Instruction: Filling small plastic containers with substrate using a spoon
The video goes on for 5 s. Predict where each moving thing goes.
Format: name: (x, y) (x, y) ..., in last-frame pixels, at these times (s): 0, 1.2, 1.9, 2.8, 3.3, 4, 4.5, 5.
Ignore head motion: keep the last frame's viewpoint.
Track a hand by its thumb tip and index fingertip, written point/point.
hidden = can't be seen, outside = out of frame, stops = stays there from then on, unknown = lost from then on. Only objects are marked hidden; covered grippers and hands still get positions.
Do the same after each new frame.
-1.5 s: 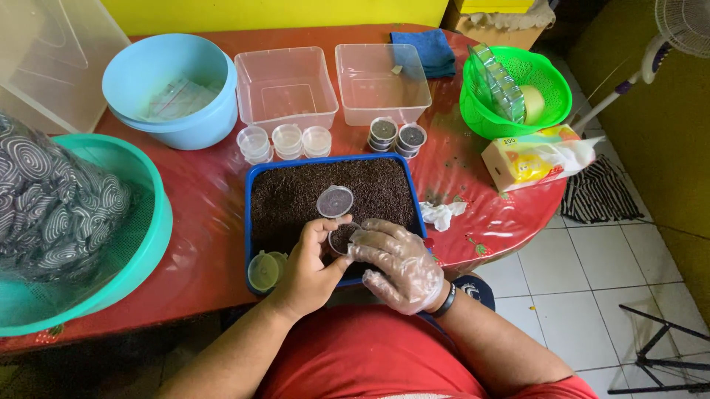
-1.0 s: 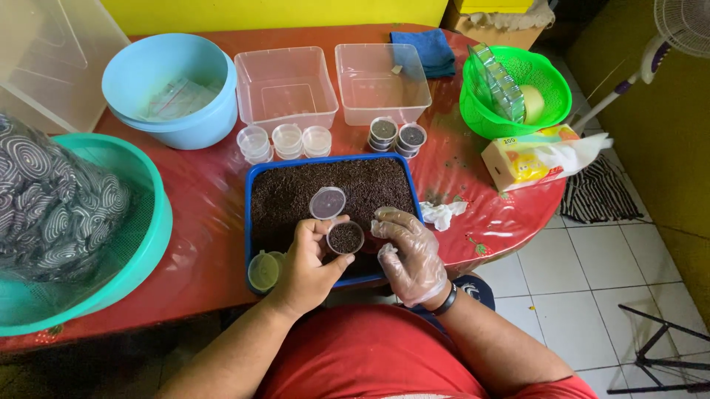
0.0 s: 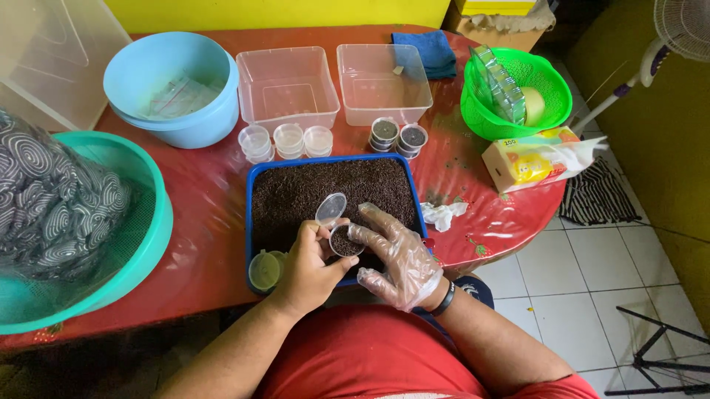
left hand: (355, 258)/(326, 236) (354, 258)/(326, 237) (357, 259)/(329, 236) (358, 261)/(331, 234) (353, 259)/(335, 229) (357, 261)/(340, 228) stops
right hand: (362, 278)/(346, 228) (404, 239)/(378, 211) (365, 277)/(345, 231) (365, 279)/(345, 228) (377, 278)/(351, 250) (373, 282)/(344, 251) (379, 286)/(354, 248) (367, 283)/(338, 244)

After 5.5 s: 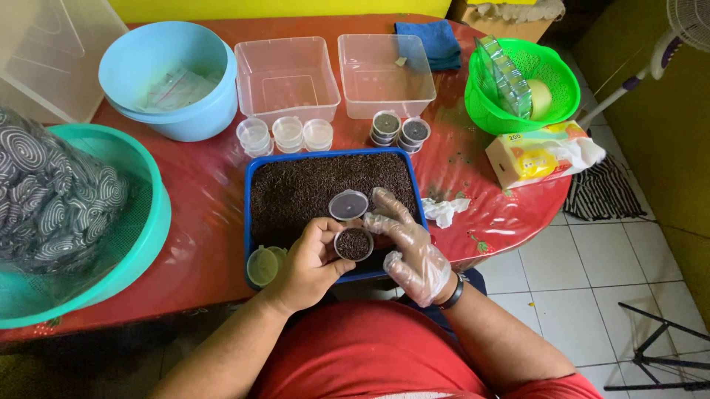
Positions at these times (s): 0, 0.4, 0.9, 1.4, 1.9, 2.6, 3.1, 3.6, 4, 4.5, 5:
small clear cup with hinged lid: (354, 244) (354, 245) (355, 246) (355, 245) (354, 244) (355, 246) (355, 246) (360, 248) (359, 250) (361, 260) (360, 268)
left hand: (352, 264)/(337, 230) (357, 262)/(343, 225) (359, 265)/(343, 227) (358, 264)/(343, 228) (358, 263)/(342, 228) (358, 266)/(343, 228) (355, 264)/(342, 228) (353, 264)/(351, 224) (355, 265)/(350, 238) (366, 267)/(352, 250) (361, 267)/(359, 256)
right hand: (396, 265)/(363, 220) (371, 278)/(337, 238) (375, 279)/(344, 232) (372, 284)/(338, 247) (386, 274)/(347, 257) (376, 278)/(343, 233) (403, 261)/(379, 216) (364, 275)/(367, 236) (362, 262)/(365, 245) (364, 258)/(364, 244) (361, 268)/(354, 255)

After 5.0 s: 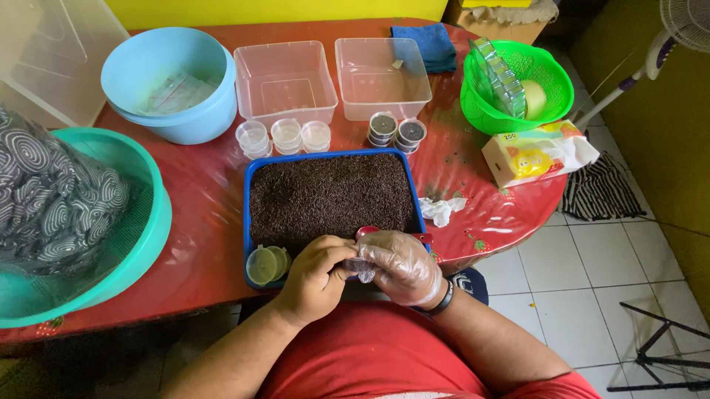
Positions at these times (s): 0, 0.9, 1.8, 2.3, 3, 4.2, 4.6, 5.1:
small clear cup with hinged lid: (357, 266) (366, 229) (342, 250) (359, 262) (342, 252) (344, 140) stops
left hand: (358, 265)/(356, 254) (351, 270)/(339, 245) (338, 256)/(338, 236) (359, 266)/(354, 250) (345, 256)/(342, 242) (331, 283)/(339, 254) (284, 274)/(280, 244) (268, 270)/(253, 232)
right hand: (358, 266)/(352, 253) (347, 253)/(374, 243) (330, 277)/(338, 258) (364, 238)/(366, 244) (333, 277)/(354, 268) (334, 139)/(351, 138) (356, 197)/(369, 187) (389, 243)/(390, 235)

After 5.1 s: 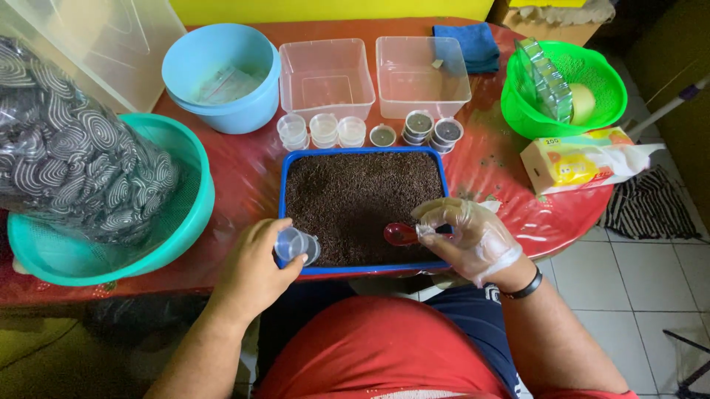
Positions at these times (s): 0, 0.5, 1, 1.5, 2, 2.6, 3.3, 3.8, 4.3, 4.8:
small clear cup with hinged lid: (291, 245) (376, 242) (389, 239) (389, 245) (389, 241) (386, 240) (383, 239) (385, 240) (372, 234) (368, 236)
crumpled white tissue: (470, 211) (470, 211) (470, 211) (470, 211) (459, 203) (457, 203) (388, 235) (390, 244) (401, 235) (380, 221)
left hand: (300, 256)/(289, 218) (384, 259)/(375, 209) (403, 261)/(382, 208) (400, 267)/(381, 212) (398, 261)/(383, 209) (393, 262)/(380, 208) (397, 257)/(380, 222) (400, 259)/(384, 221) (387, 254)/(372, 218) (375, 253)/(363, 221)
right hand: (420, 237)/(422, 230) (386, 251)/(384, 229) (404, 245)/(402, 232) (416, 211)/(407, 219) (455, 209)/(458, 201) (451, 203)/(458, 196) (401, 243)/(392, 245) (399, 244)/(383, 235) (401, 235)/(392, 231) (381, 227)/(382, 218)

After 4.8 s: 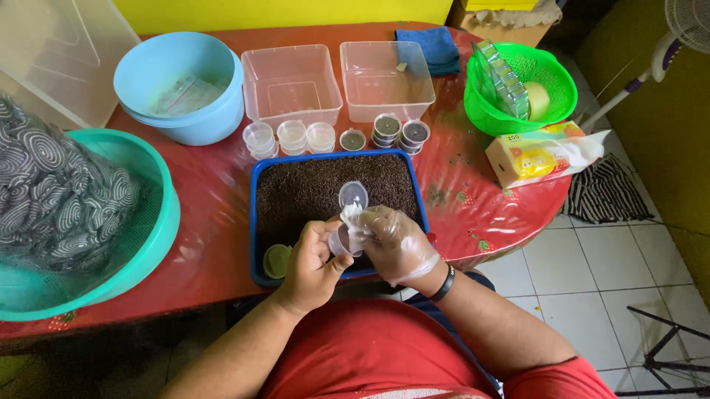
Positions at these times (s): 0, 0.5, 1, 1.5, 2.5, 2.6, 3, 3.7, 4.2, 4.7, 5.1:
crumpled white tissue: (354, 225) (351, 237) (347, 247) (354, 256) (348, 239) (356, 235) (359, 252) (362, 256) (382, 249) (363, 235) (438, 194)
left hand: (351, 258)/(337, 226) (356, 257)/(335, 226) (363, 266)/(341, 233) (372, 275)/(350, 238) (361, 259)/(345, 228) (362, 262)/(347, 228) (364, 268)/(348, 231) (366, 274)/(353, 233) (343, 254)/(330, 220) stops
right hand: (355, 232)/(356, 223) (358, 245)/(351, 241) (341, 248)/(332, 249) (358, 263)/(356, 268) (358, 253)/(357, 249) (359, 241)/(358, 243) (354, 253)/(351, 251) (355, 257)/(345, 248) (369, 251)/(365, 248) (365, 243)/(363, 241) (446, 205)/(444, 197)

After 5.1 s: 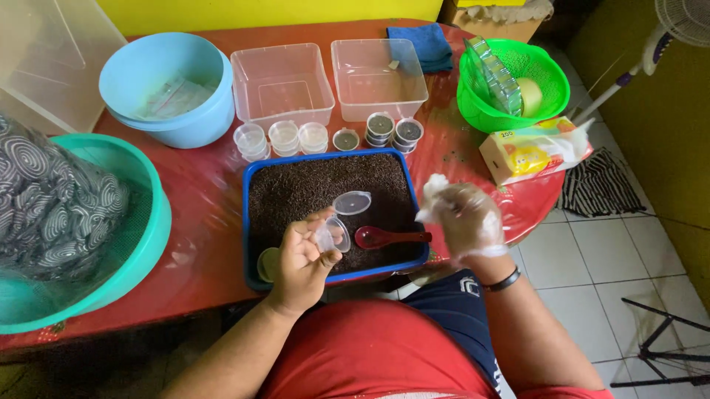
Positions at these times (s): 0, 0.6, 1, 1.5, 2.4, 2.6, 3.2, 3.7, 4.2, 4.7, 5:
small clear cup with hinged lid: (332, 236) (326, 226) (325, 226) (326, 227) (333, 225) (337, 225) (343, 228) (336, 224) (343, 230) (343, 230) (348, 234)
red plastic soup spoon: (384, 237) (384, 237) (387, 235) (382, 230) (377, 231) (386, 219) (357, 227) (396, 232) (376, 245) (377, 239) (389, 219)
left hand: (340, 253)/(323, 224) (327, 237)/(314, 213) (324, 240)/(314, 226) (325, 237)/(318, 218) (334, 236)/(324, 208) (342, 240)/(325, 202) (352, 250)/(335, 207) (344, 237)/(329, 202) (350, 244)/(338, 210) (351, 242)/(340, 209) (356, 249)/(344, 213)
right hand: (441, 204)/(439, 195) (457, 205)/(455, 187) (416, 243)/(416, 221) (398, 229)/(399, 217) (387, 229)/(385, 224) (408, 221)/(403, 217) (379, 234)/(373, 235) (399, 235)/(406, 226) (385, 246)/(381, 242) (399, 231)/(395, 225) (409, 220)/(410, 213)

